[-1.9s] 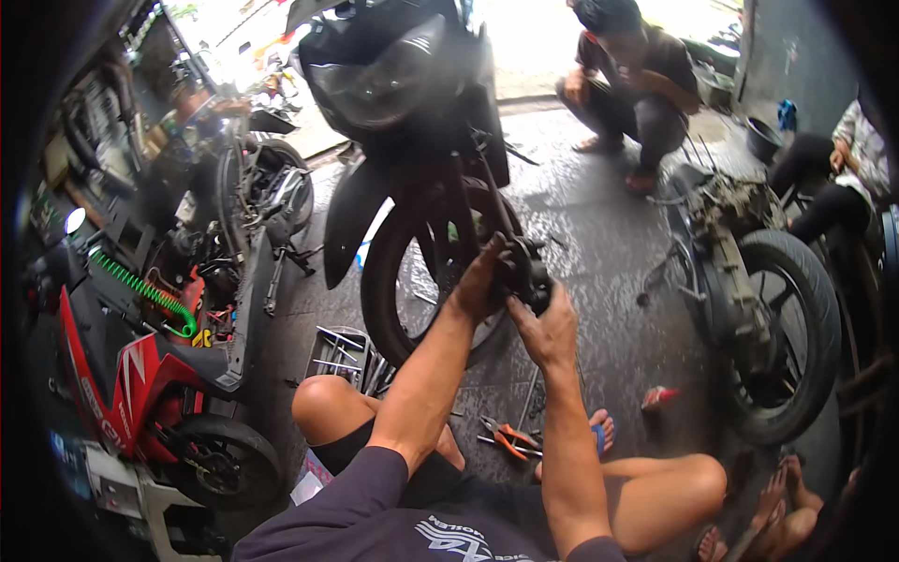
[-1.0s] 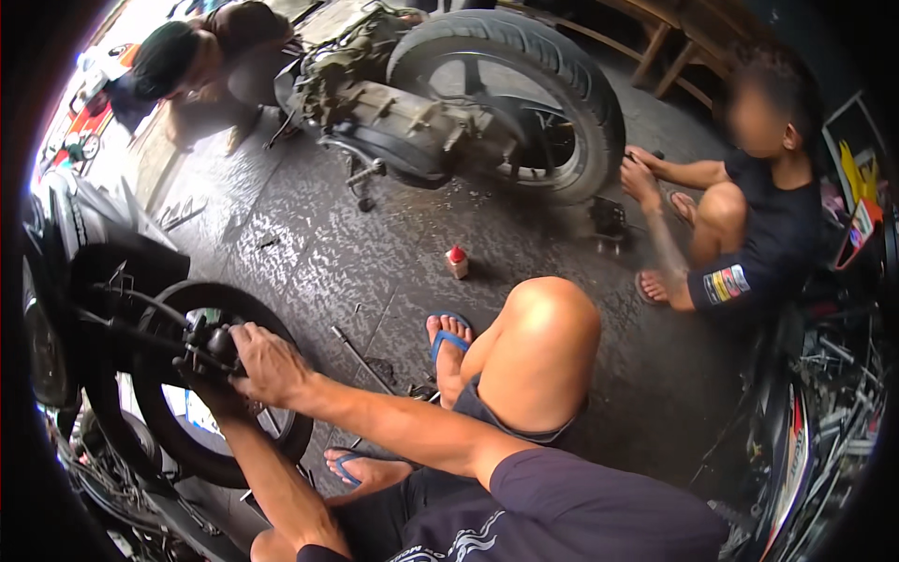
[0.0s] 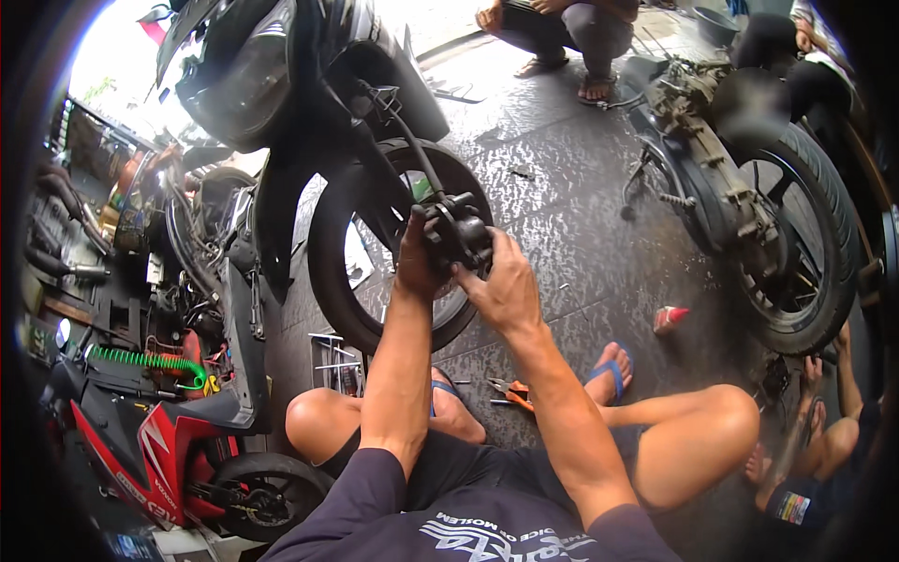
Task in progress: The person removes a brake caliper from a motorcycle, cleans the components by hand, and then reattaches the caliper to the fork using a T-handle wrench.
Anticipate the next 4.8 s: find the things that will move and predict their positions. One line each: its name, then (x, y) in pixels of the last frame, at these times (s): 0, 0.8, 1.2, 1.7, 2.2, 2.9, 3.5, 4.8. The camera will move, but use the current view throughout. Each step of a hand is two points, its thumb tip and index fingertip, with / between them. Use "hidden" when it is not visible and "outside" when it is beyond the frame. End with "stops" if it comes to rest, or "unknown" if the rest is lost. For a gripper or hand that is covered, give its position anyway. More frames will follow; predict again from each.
black brake caliper: (458, 239) (470, 235) (482, 222) (473, 224) (472, 222) (470, 215) (449, 208) (439, 200)
small grey brake pad: hidden hidden (554, 387) (554, 387) (555, 387) (552, 388) (513, 269) (336, 227)
left hand: (413, 204)/(466, 198) (430, 196)/(475, 198) (446, 193)/(481, 193) (442, 197)/(476, 193) (429, 193)/(470, 188) (430, 208)/(456, 190) (406, 207)/(437, 179) (404, 197)/(442, 183)
right hand: (459, 267)/(488, 230) (471, 267)/(496, 234) (491, 257)/(499, 233) (586, 302)/(587, 294) (567, 373)/(575, 368) (562, 388)/(570, 379) (577, 248)/(573, 239) (475, 239)/(434, 220)

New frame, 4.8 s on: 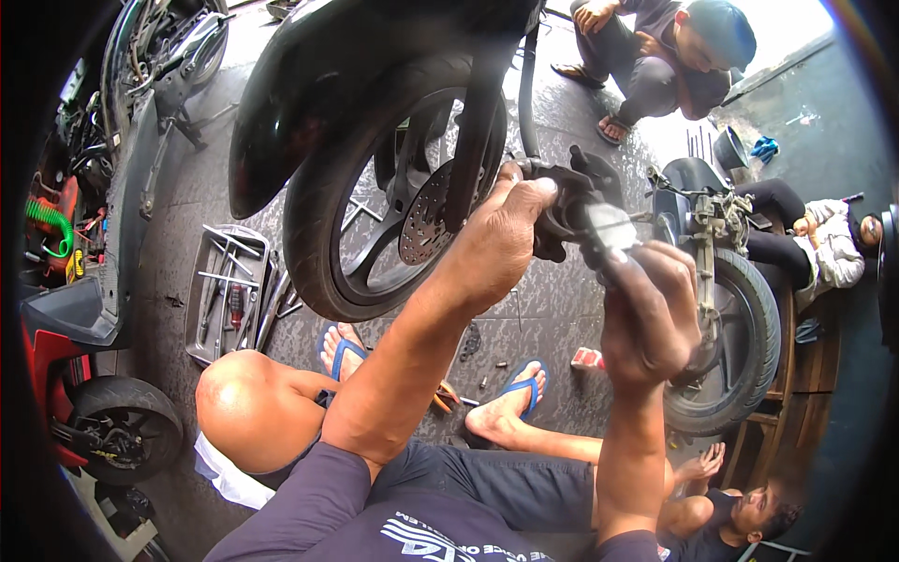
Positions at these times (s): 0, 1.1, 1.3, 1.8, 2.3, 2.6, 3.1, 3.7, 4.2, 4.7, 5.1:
black brake caliper: (576, 204) (586, 193) (589, 195) (590, 195) (590, 198) (588, 200) (583, 203) (575, 198) (563, 175) (574, 214) (566, 221)
small grey brake pad: (608, 228) (569, 206) (570, 207) (565, 208) (571, 206) (594, 205) (615, 202) (606, 202) (598, 207) (593, 211) (589, 216)
left hand: (539, 169)/(581, 184) (556, 152)/(592, 165) (560, 152)/(597, 165) (563, 159)/(592, 172) (568, 183)/(578, 168) (573, 255)/(577, 165) (584, 258)/(574, 168) (590, 240)/(570, 164) (576, 215)/(558, 155) (562, 256)/(548, 156) (553, 262)/(548, 162)
right hand: (606, 280)/(609, 250) (564, 250)/(615, 191) (562, 251)/(616, 192) (558, 253)/(615, 194) (559, 251)/(629, 191) (566, 259)/(629, 202) (567, 260)/(622, 203) (568, 257)/(617, 190) (513, 321)/(521, 318) (664, 261)/(639, 220) (589, 232)/(595, 204)

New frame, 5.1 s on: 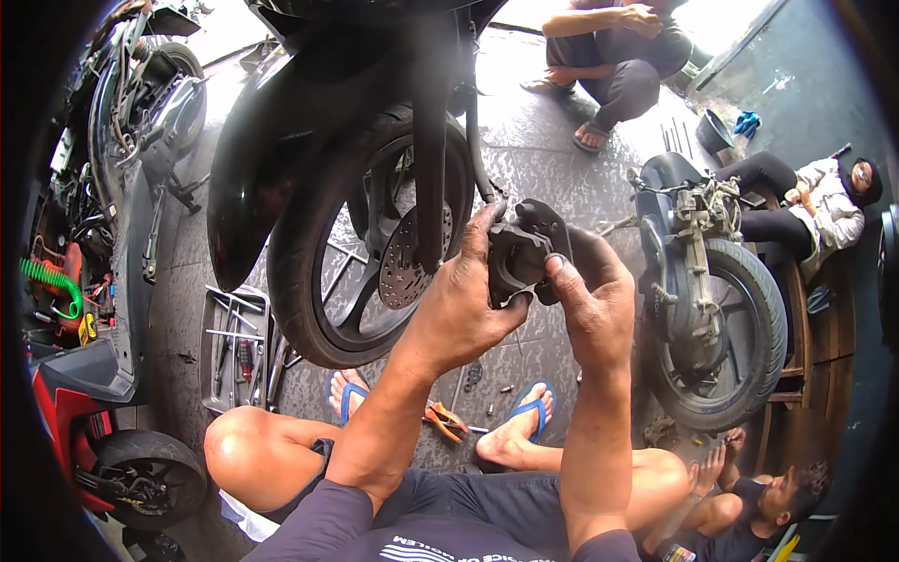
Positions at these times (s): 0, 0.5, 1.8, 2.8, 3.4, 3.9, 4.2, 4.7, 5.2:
black brake caliper: (525, 253) (528, 251) (533, 253) (534, 252) (527, 248) (531, 252) (532, 252) (526, 247) (485, 219)
left hand: (520, 294)/(498, 198) (519, 293)/(492, 200) (511, 295)/(474, 196) (519, 298)/(475, 193) (527, 294)/(491, 192) (519, 291)/(491, 201) (521, 294)/(497, 197) (514, 290)/(490, 187) (504, 282)/(462, 180)
right hand: (549, 260)/(555, 229) (537, 289)/(557, 241) (528, 298)/(558, 234) (524, 301)/(556, 235) (533, 296)/(552, 237) (542, 272)/(561, 228) (540, 261)/(546, 235) (573, 243)/(566, 224) (474, 367)/(490, 360)

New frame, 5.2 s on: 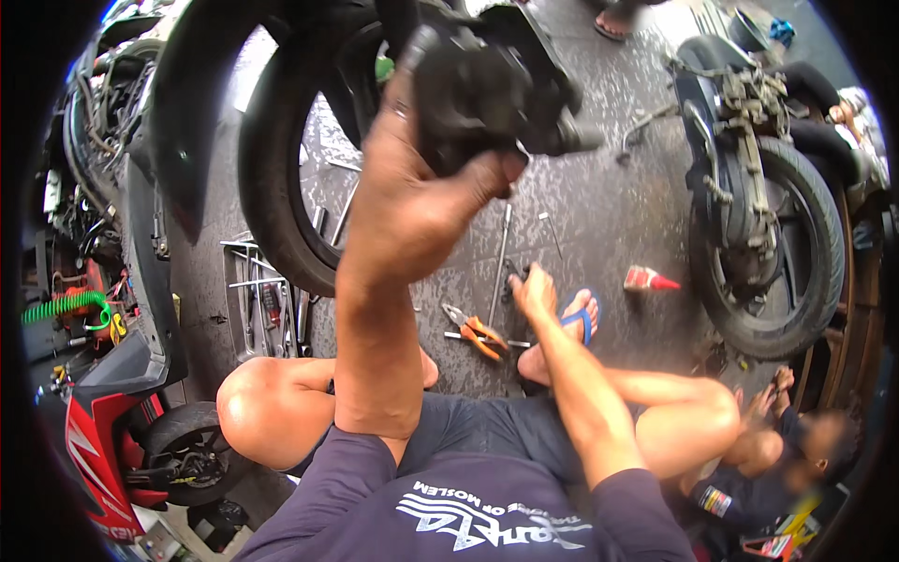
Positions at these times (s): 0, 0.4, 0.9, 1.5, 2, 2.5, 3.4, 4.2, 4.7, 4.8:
black brake caliper: (492, 87) (540, 107) (546, 126) (559, 129) (560, 129) (559, 124) (532, 101) (542, 113) (529, 103) (524, 100)
small grey brake pad: (543, 121) (535, 114) (543, 132) (552, 135) (555, 137) (555, 130) hidden hidden hidden hidden
dark brake pad with eyelets: (513, 282) (518, 281) (656, 150) (620, 136) (613, 133) (606, 133) (577, 113) (584, 117) hidden hidden
left hand: (526, 164)/(456, 47) (540, 173)/(452, 48) (532, 179)/(479, 56) (530, 178)/(487, 61) (532, 179)/(491, 58) (545, 178)/(480, 54) (559, 172)/(481, 40) (553, 189)/(462, 45) (567, 181)/(475, 45) (568, 166)/(477, 44)
right hand: (515, 275)/(532, 267) (515, 271)/(526, 271) (673, 148)/(664, 130) (624, 106)/(608, 92) (612, 99)/(599, 88) (610, 104)/(613, 91) (580, 173)/(556, 32) (569, 179)/(558, 44) (584, 176)/(539, 29) (580, 173)/(531, 26)

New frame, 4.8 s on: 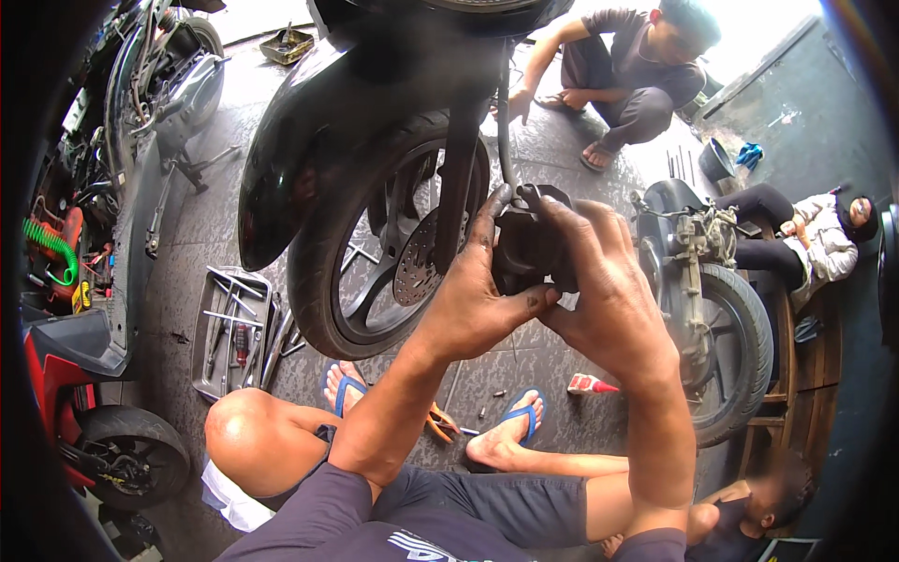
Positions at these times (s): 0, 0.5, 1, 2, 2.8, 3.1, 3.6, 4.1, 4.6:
black brake caliper: (531, 242) (528, 238) (539, 253) (527, 250) (537, 257) (548, 259) (553, 252) (553, 240) (545, 247)
left hand: (550, 291)/(505, 189) (548, 280)/(525, 199) (542, 299)/(518, 209) (532, 284)/(515, 208) (525, 292)/(509, 206) (532, 297)/(520, 219) (544, 295)/(523, 217) (549, 283)/(520, 211) (551, 264)/(527, 187)
right hand: (556, 295)/(553, 198) (558, 286)/(548, 197) (564, 203)/(558, 182) (525, 179)/(515, 175) (566, 261)/(555, 235) (590, 257)/(558, 248) (593, 245)/(557, 238) (601, 236)/(558, 227) (508, 381)/(512, 386)

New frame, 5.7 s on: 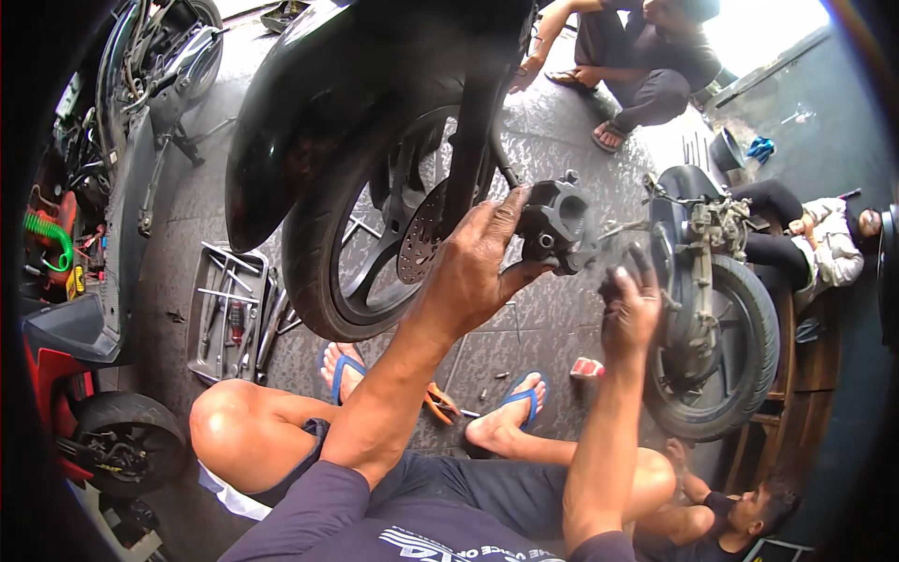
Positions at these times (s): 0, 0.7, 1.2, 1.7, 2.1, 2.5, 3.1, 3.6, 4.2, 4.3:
black brake caliper: (558, 225) (557, 222) (560, 220) (561, 216) (565, 217) (571, 216) (578, 226) (572, 234) (538, 245) (543, 251)
small metal pad pin: (611, 285) (619, 238) (579, 232) (570, 227) (569, 238) (576, 237) hidden hidden hidden hidden
left hand: (550, 268)/(522, 183) (554, 261)/(523, 181) (561, 257)/(524, 181) (554, 256)/(527, 181) (568, 260)/(531, 182) (570, 265)/(542, 185) (566, 266)/(548, 184) (536, 273)/(545, 194) (516, 181)/(566, 219) (524, 183)/(574, 225)
right hand: (614, 273)/(620, 254) (655, 268)/(632, 218) (603, 218)/(599, 189) (580, 228)/(572, 203) (573, 231)/(587, 227) (579, 239)/(604, 241) (610, 221)/(605, 225) (599, 241)/(593, 235) (567, 261)/(561, 254) (568, 270)/(564, 261)

